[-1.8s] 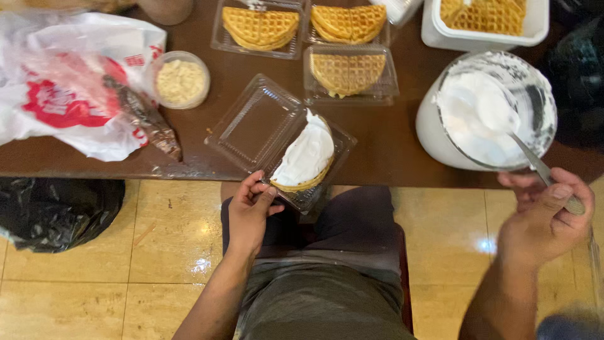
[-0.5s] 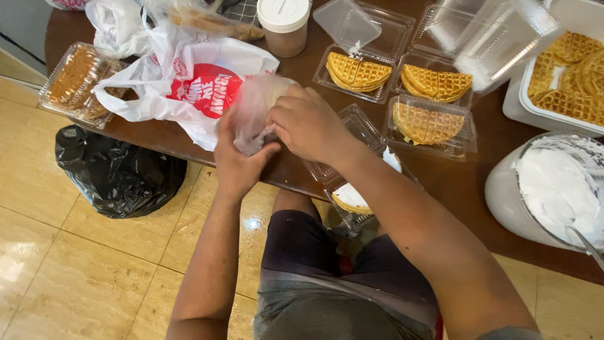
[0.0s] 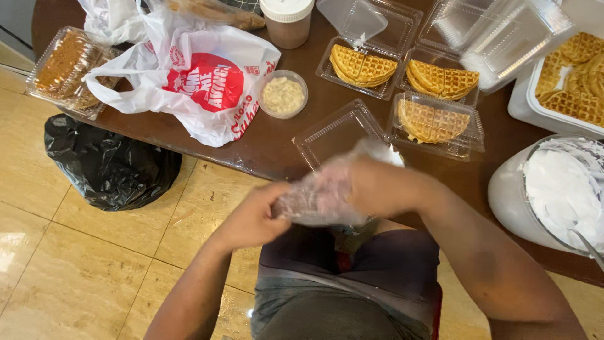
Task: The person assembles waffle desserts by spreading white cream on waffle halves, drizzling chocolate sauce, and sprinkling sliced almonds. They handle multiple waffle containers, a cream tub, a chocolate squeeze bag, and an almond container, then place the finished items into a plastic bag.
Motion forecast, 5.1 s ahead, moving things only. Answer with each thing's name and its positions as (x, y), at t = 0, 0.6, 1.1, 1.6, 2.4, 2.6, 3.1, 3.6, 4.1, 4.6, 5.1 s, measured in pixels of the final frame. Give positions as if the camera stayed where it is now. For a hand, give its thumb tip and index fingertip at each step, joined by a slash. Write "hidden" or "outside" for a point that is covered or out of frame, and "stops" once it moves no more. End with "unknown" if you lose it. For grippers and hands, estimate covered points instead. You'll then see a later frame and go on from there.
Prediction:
chocolate piping bag: (316, 196) (396, 206) (431, 179) (447, 164) (416, 159) (414, 160) (415, 159) (418, 137) (409, 148) (409, 152) (411, 142)
clear plastic bag: (328, 189) (411, 205) (417, 183) (228, 43) hidden hidden hidden (217, 77) stops
left hand: (286, 218)/(301, 195) (340, 234)/(344, 221) (356, 222)/(372, 201) (213, 59)/(187, 31) (273, 144)/(275, 135) (271, 143)/(270, 132) (282, 138)/(281, 128) (431, 153)/(429, 135) (429, 144)/(439, 144) (434, 134)/(446, 130) (410, 126)/(414, 106)
right hand: (328, 201)/(313, 189) (427, 203)/(419, 201) (487, 154)/(442, 163) (513, 146)/(460, 159) (436, 150)/(403, 178) (432, 148)/(402, 177) (429, 148)/(400, 176) (422, 171)/(406, 138) (416, 157)/(401, 165) (403, 164)/(390, 169) (428, 157)/(400, 180)

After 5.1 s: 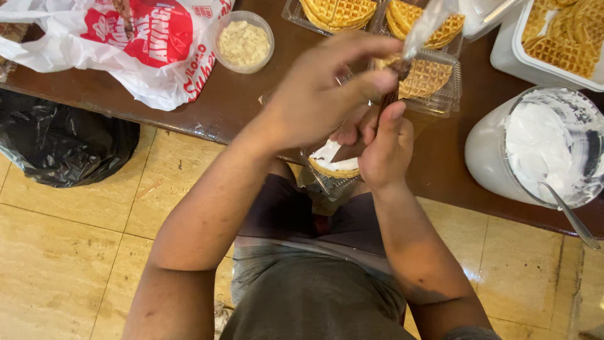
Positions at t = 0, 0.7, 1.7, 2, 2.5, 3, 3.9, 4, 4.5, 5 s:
chocolate piping bag: (385, 102) (352, 96) (351, 85) (352, 100) (355, 83) (351, 76) (360, 102) (359, 85) (369, 103) (374, 101)
left hand: (381, 79)/(387, 54) (216, 77)/(209, 66) (210, 74)/(206, 67) (209, 73)/(204, 67) stops
right hand: (402, 117)/(372, 144) (365, 103)/(350, 142) (364, 90)/(351, 134) (367, 113)/(355, 153) (371, 92)/(360, 136) (362, 85)/(348, 129) (375, 112)/(364, 152) (372, 94)/(362, 137) (384, 113)/(374, 152) (391, 112)/(380, 153)

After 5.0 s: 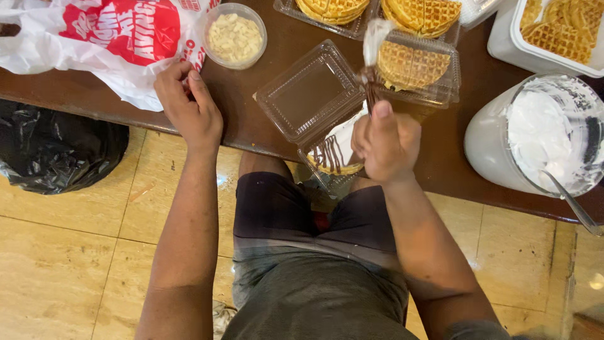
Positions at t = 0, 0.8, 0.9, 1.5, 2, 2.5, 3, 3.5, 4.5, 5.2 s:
chocolate piping bag: (371, 96) (374, 83) (370, 58) (380, 66) (401, 88) (406, 82) (406, 61) (409, 40) (431, 34) (431, 21)
right hand: (389, 107)/(377, 149) (390, 92)/(382, 131) (380, 68)/(371, 116) (393, 75)/(383, 120) (415, 97)/(404, 138) (416, 91)/(406, 132) (411, 71)/(397, 111) (415, 53)/(397, 97) (432, 48)/(413, 88) (427, 35)/(413, 81)

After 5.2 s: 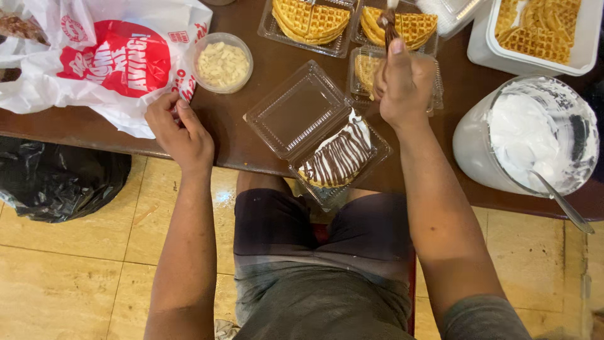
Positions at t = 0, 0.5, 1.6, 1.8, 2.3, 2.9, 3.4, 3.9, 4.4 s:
chocolate piping bag: (391, 38) (391, 37) (411, 115) (355, 56) (239, 104) (186, 129) (211, 128) stops
small plastic cup of sliced almonds: (223, 63) (223, 63) (223, 63) (223, 63) (223, 63) (223, 63) (231, 63) (323, 157) (385, 244)
left hand: (181, 100)/(175, 93) (180, 100)/(175, 94) (192, 101)/(188, 94) (232, 122)/(237, 120) (217, 135)/(251, 130) (194, 122)/(174, 101) (239, 92)/(221, 38) (312, 188)/(332, 112) (409, 277)/(411, 209)
right hand: (400, 46)/(393, 89) (397, 46)/(391, 83) (469, 86)/(426, 111) (359, 54)/(330, 73) (228, 96)/(237, 87) (242, 184)/(235, 148) (318, 197)/(316, 175) (371, 159)/(325, 152) (401, 225)/(363, 203)

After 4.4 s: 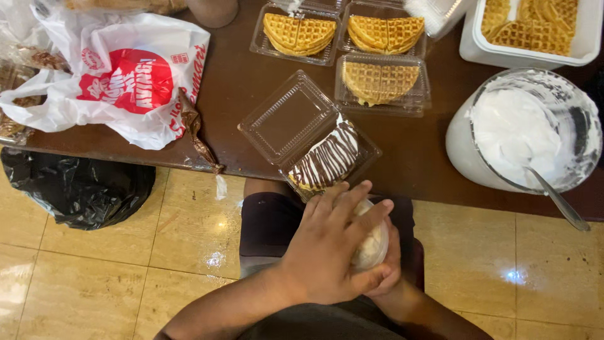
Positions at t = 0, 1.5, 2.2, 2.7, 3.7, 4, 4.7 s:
small plastic cup of sliced almonds: (368, 238) (373, 192) (375, 192) (374, 188) (401, 187) (407, 187) (407, 188)
left hand: (389, 270)/(388, 201) (345, 206)/(366, 198) (352, 201)/(378, 196) (366, 189)/(379, 184) (338, 132)/(344, 129) (339, 119)/(339, 123) (309, 154)/(320, 155)
right hand: (391, 219)/(352, 199) (411, 176)/(358, 166) (411, 178)/(363, 167) (415, 169)/(358, 160) (454, 174)/(386, 161) (459, 176)/(392, 162) (460, 176)/(392, 162)

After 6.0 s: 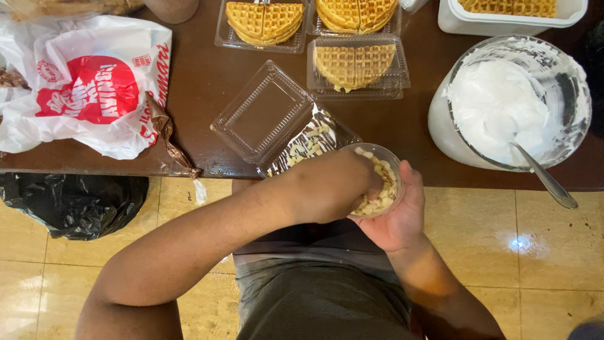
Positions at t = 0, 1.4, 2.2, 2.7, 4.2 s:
small plastic cup of sliced almonds: (374, 181) (371, 172) (357, 167) (334, 140) (177, 69)
clear clamshell box with cream-topped waffle: (285, 130) (285, 130) (285, 130) (285, 130) (289, 164)
left hand: (362, 199)/(369, 197) (321, 132)/(327, 126) (314, 160)/(318, 155) (280, 133)/(287, 121) (267, 179)/(260, 177)
right hand: (410, 159)/(356, 153) (415, 155)/(359, 147) (400, 148)/(348, 139) (385, 117)/(331, 111) (369, 138)/(350, 142)

